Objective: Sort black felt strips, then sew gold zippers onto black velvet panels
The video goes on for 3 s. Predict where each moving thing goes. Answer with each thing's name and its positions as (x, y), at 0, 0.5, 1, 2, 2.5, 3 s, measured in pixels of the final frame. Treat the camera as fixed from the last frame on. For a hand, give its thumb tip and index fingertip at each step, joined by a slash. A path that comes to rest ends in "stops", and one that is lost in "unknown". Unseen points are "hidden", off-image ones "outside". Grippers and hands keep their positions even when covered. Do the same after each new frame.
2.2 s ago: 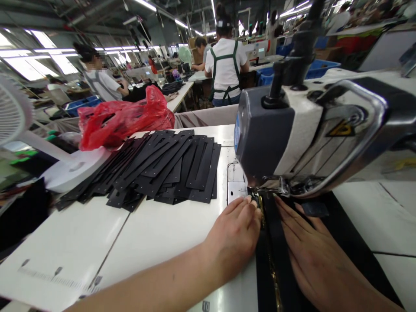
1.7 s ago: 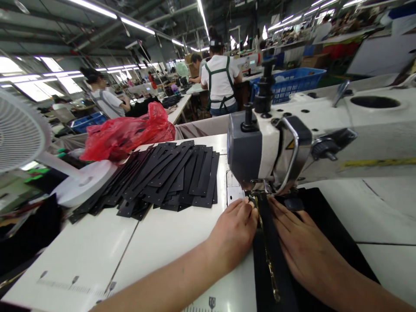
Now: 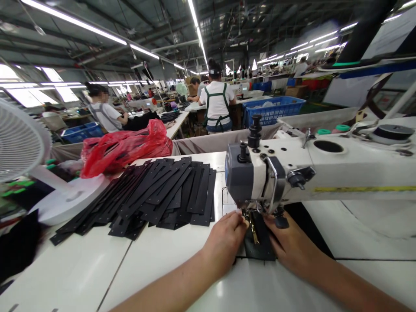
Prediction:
black velvet panel with gold zipper strip: (266, 231) (265, 229) (266, 230) (268, 225) (259, 218) (257, 218)
left hand: (247, 230)/(251, 228) (246, 241)/(252, 233) (249, 243)/(257, 237) (252, 240)/(254, 238) (246, 226)/(247, 228) (246, 225)/(247, 226)
right hand: (268, 229)/(252, 214) (267, 223)/(254, 223) (260, 207)/(261, 215) (272, 239)/(260, 238) (268, 220)/(259, 221) (268, 219)/(262, 223)

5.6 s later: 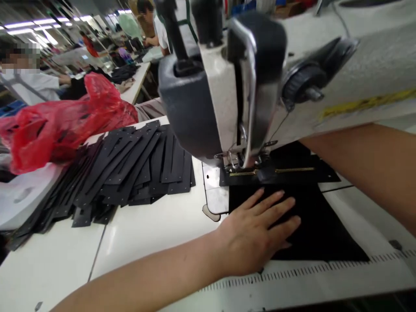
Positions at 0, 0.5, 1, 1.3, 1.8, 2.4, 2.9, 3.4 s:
black velvet panel with gold zipper strip: (286, 186) (289, 187) (283, 191) (277, 180) (281, 178) (277, 182) (285, 176) (285, 169)
left hand: (291, 245)/(301, 221) (291, 243)/(308, 225) (227, 198)/(231, 188) (220, 180)/(226, 176) (227, 189)/(232, 184) (229, 188)/(231, 184) (229, 186)/(234, 181) (229, 183)/(232, 181)

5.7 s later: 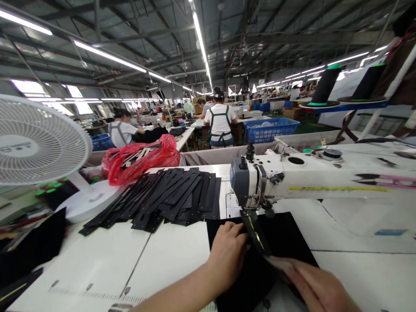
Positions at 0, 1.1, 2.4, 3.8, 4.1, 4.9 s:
black velvet panel with gold zipper strip: (266, 251) (279, 248) (276, 260) (273, 259) (276, 259) (275, 253)
left hand: (250, 244)/(254, 237) (250, 241)/(256, 238) (243, 233)/(243, 236) (246, 230)/(251, 226) (248, 230)/(250, 228) (243, 231)/(251, 223)
right hand: (293, 269)/(278, 264) (290, 202)/(283, 203) (285, 208)/(280, 211) (257, 230)/(249, 222) (256, 230)/(249, 222) (258, 237)/(251, 225)

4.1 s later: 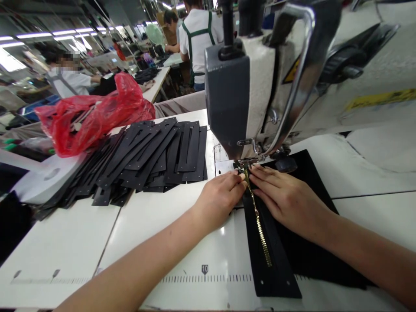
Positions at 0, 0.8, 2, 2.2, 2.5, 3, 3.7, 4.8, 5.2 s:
black velvet panel with gold zipper strip: (286, 221) (285, 214) (281, 212) (278, 208) (277, 198) (274, 188) (272, 184) (267, 170) (276, 184)
left hand: (245, 189)/(249, 185) (239, 190)/(251, 179) (247, 201)/(250, 195) (247, 198)/(250, 190) (249, 191)/(250, 185) (246, 184)/(248, 182) (249, 201)/(256, 189) (251, 191)/(245, 190) (251, 205)/(255, 198)
right hand: (258, 188)/(247, 177) (260, 195)/(251, 181) (265, 207)/(253, 191) (265, 203)/(252, 188) (263, 196)/(252, 182) (259, 182)/(249, 174) (254, 171)/(260, 170) (266, 189)/(256, 189) (278, 211)/(257, 200)

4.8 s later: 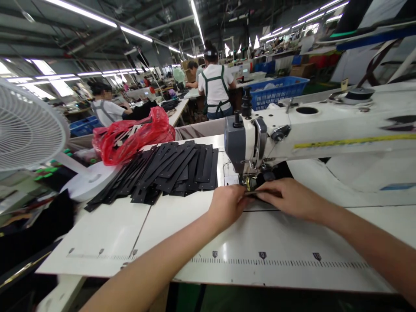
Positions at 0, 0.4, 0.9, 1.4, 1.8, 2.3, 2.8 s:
black velvet panel with gold zipper strip: (261, 182) (267, 192) (264, 186) (260, 185) (255, 183) stops
left hand: (250, 198)/(246, 197) (249, 206)/(253, 203) (248, 195)/(249, 197) (246, 199)/(247, 192) (245, 194)/(248, 191) (245, 191)/(247, 189) (246, 189)/(246, 190)
right hand: (260, 195)/(253, 195) (268, 212)/(254, 205) (264, 199)/(251, 194) (257, 196)/(251, 188) (257, 190)/(250, 185) (256, 186)/(250, 184) (254, 186)/(249, 183)

